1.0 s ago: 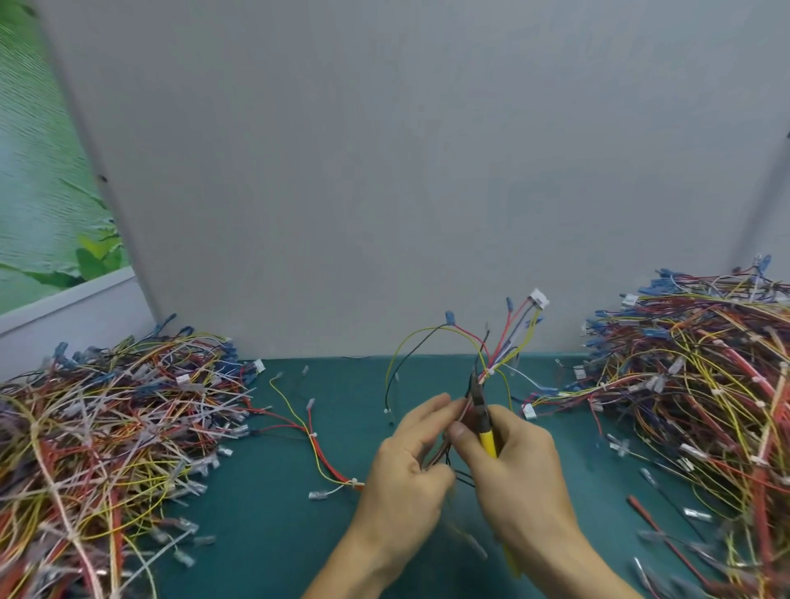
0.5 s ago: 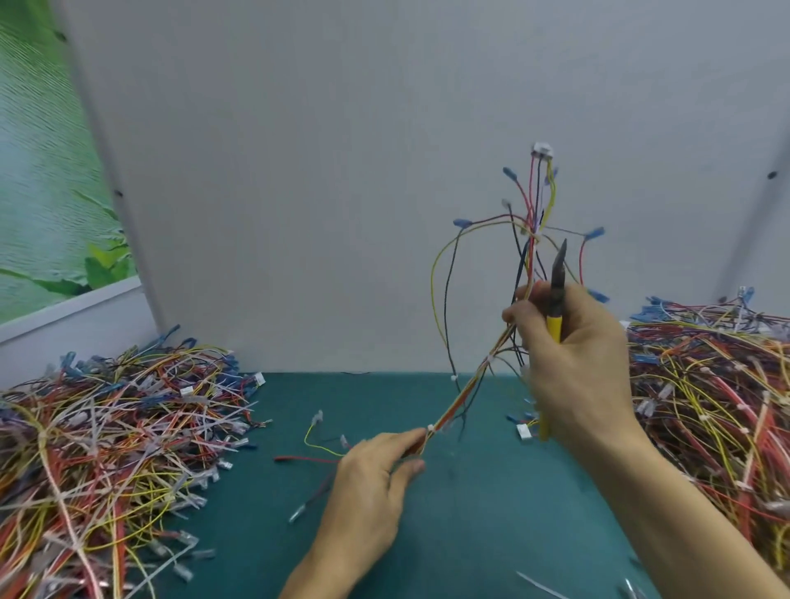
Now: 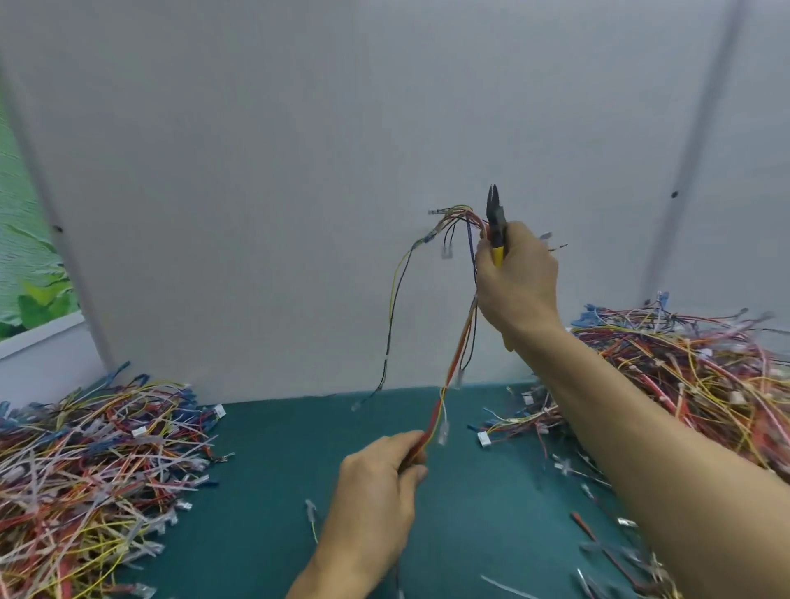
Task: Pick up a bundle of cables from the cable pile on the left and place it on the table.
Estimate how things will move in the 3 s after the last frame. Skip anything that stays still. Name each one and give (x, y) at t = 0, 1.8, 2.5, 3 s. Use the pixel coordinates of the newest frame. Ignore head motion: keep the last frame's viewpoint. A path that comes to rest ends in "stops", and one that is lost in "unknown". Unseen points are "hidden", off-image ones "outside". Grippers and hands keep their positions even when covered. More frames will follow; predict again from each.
yellow-handled wire cutters: (497, 252) hidden (454, 568) (457, 563)

